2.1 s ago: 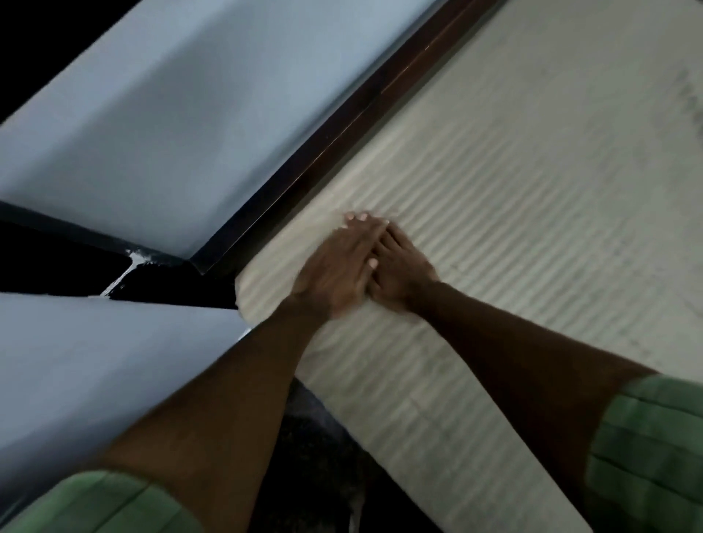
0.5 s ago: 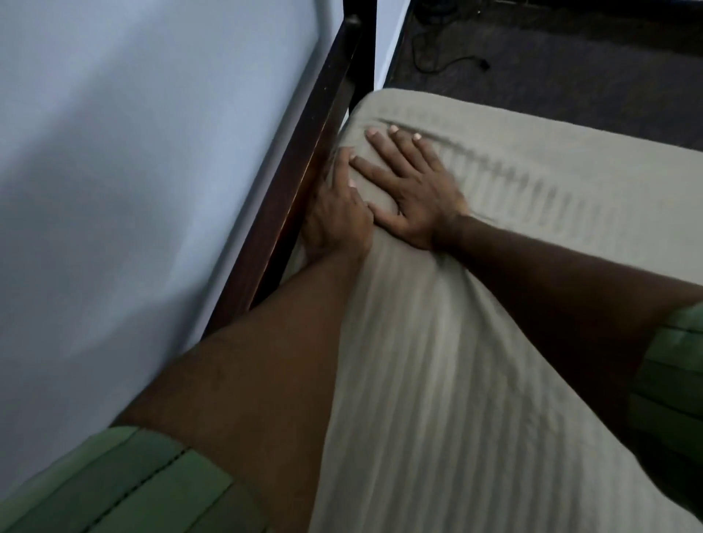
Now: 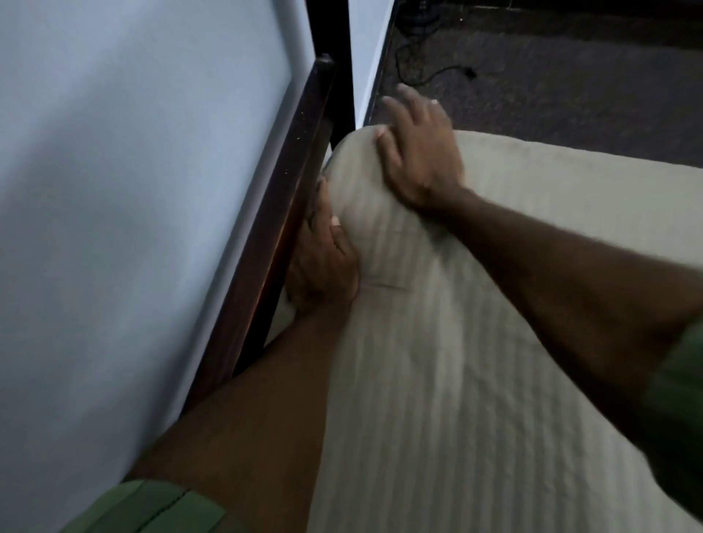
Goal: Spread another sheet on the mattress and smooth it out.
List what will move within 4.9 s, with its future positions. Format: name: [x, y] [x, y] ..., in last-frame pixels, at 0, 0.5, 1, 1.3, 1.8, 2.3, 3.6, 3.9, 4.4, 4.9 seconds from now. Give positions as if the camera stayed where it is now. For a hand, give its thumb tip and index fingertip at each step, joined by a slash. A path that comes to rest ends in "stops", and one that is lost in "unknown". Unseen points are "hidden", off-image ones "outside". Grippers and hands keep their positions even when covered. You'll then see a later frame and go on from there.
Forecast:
left hand: [330, 218]/[314, 184] [344, 215]/[326, 176] [475, 183]/[458, 148] [462, 165]/[447, 137] [551, 167]/[530, 132] [574, 327]/[564, 274] outside outside outside outside
right hand: [383, 132]/[390, 114] [461, 141]/[467, 131] [492, 187]/[491, 147] [535, 185]/[536, 158] [660, 155]/[685, 123] [580, 327]/[578, 269] outside outside outside outside

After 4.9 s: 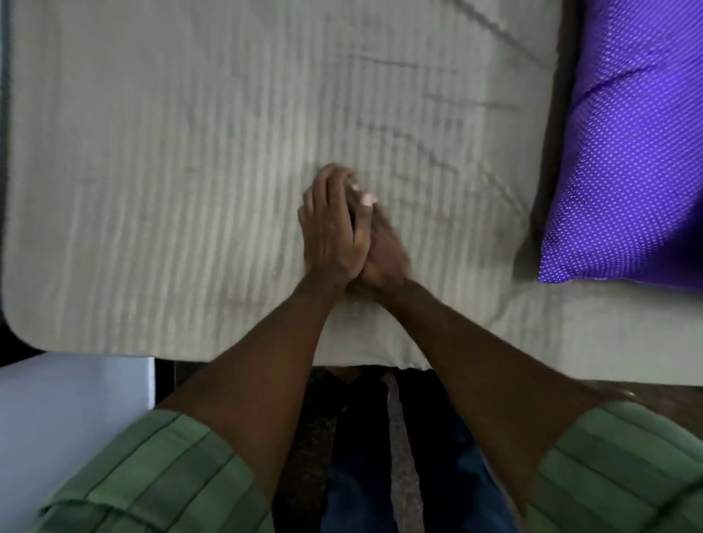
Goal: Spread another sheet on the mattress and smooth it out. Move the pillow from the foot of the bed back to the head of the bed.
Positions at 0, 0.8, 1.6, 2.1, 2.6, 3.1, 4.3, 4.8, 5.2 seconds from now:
left hand: [361, 198]/[348, 175] [382, 118]/[370, 98] outside outside outside outside outside outside/[629, 11] outside
right hand: [331, 239]/[339, 194] [404, 121]/[403, 82] outside outside outside outside outside outside outside

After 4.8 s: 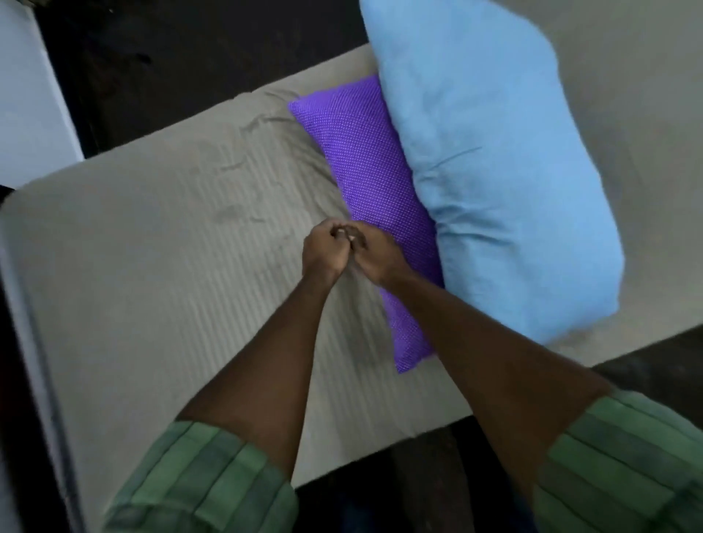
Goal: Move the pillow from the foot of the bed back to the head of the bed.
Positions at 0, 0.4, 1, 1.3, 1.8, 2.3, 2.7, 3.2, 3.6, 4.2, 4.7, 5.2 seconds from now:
light blue pillow: [500, 170] [500, 170] [500, 170] [500, 170] [500, 170] [446, 200] [417, 219] [428, 222] [530, 186] [702, 110] outside outside
left hand: [342, 237]/[350, 234] [465, 235]/[471, 226] [629, 283]/[625, 272] [600, 250]/[567, 226] [546, 174]/[479, 132] [422, 207]/[407, 202] [397, 240]/[381, 250] [403, 254]/[397, 254] [522, 205]/[514, 207] outside/[684, 114] outside outside
right hand: [355, 238]/[344, 235] [483, 242]/[461, 235] [652, 246]/[625, 218] [650, 216]/[633, 188] [539, 188]/[541, 152] [537, 156]/[573, 114] [469, 207]/[531, 158] [510, 214]/[506, 198] [672, 159]/[665, 149] outside outside outside

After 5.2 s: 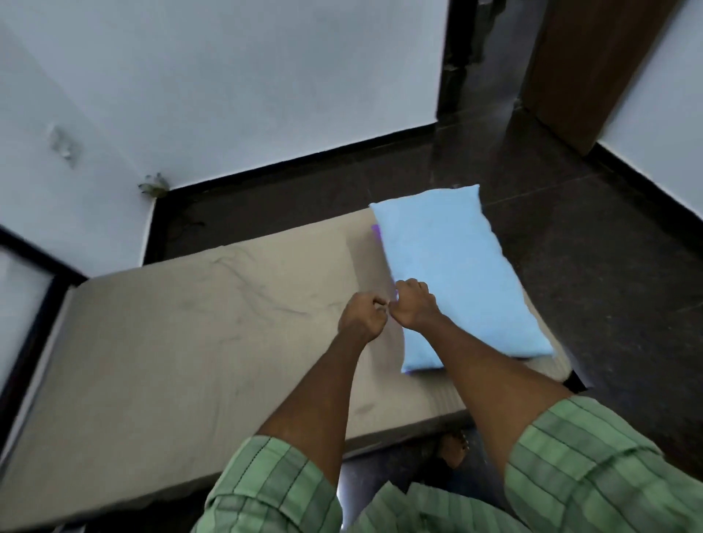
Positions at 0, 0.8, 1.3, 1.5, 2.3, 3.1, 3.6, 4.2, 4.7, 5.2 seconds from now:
left hand: [379, 310]/[384, 306] [196, 367]/[201, 361] [186, 311]/[187, 305] [200, 305]/[201, 301] [214, 276]/[211, 272] [238, 277]/[235, 267] [213, 285]/[213, 285] [234, 305]/[232, 300] [226, 324]/[229, 325] [222, 358]/[226, 358]
right hand: [391, 303]/[399, 295] [210, 354]/[220, 341] [197, 313]/[205, 302] [206, 310]/[211, 302] [220, 268]/[222, 257] [250, 270]/[247, 258] [225, 307]/[222, 295] [226, 322]/[225, 309] [230, 353]/[229, 341] [264, 330]/[271, 317]

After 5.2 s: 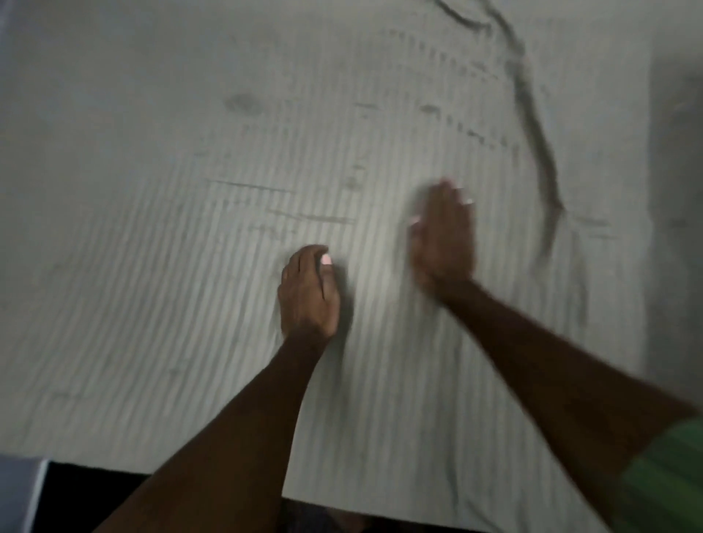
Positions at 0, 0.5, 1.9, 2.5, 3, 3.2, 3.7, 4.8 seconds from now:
left hand: [322, 258]/[323, 254] [310, 340]/[315, 334] [474, 511]/[470, 469] outside outside [513, 501]/[500, 482] [502, 323]/[482, 305] [512, 170]/[491, 160]
right hand: [418, 222]/[438, 195] [453, 326]/[476, 293] [505, 482]/[522, 458] outside outside [528, 492]/[536, 441] [448, 353]/[449, 305] [496, 194]/[510, 151]

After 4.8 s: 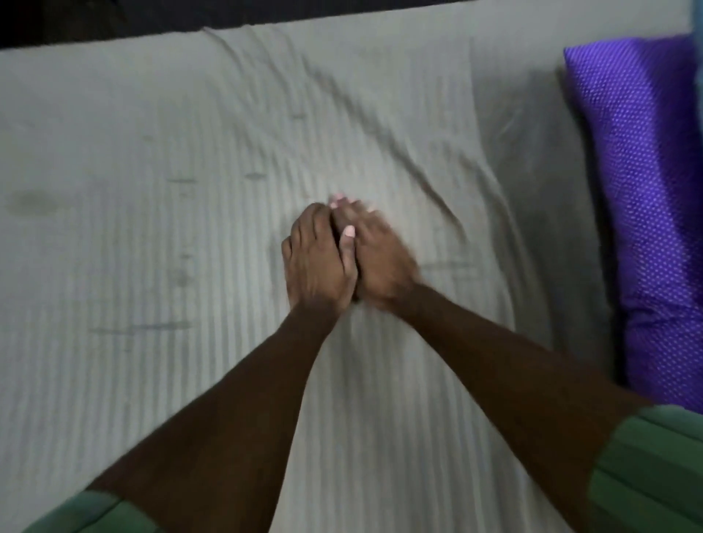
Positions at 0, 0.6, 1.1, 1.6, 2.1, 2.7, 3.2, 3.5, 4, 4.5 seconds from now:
left hand: [341, 229]/[325, 215] [330, 126]/[307, 115] [335, 128]/[322, 55] [390, 107]/[389, 35] [414, 101]/[394, 28] [422, 101]/[399, 26] [425, 117]/[430, 83] [468, 161]/[472, 135] [482, 221]/[482, 192] [528, 266]/[526, 250]
right hand: [338, 251]/[341, 203] [325, 165]/[321, 119] [332, 130]/[319, 86] [394, 59]/[389, 22] [432, 46]/[437, 11] [438, 95]/[442, 63] [513, 105]/[533, 79] [515, 155]/[526, 130] [504, 246]/[517, 207] [521, 303]/[543, 265]

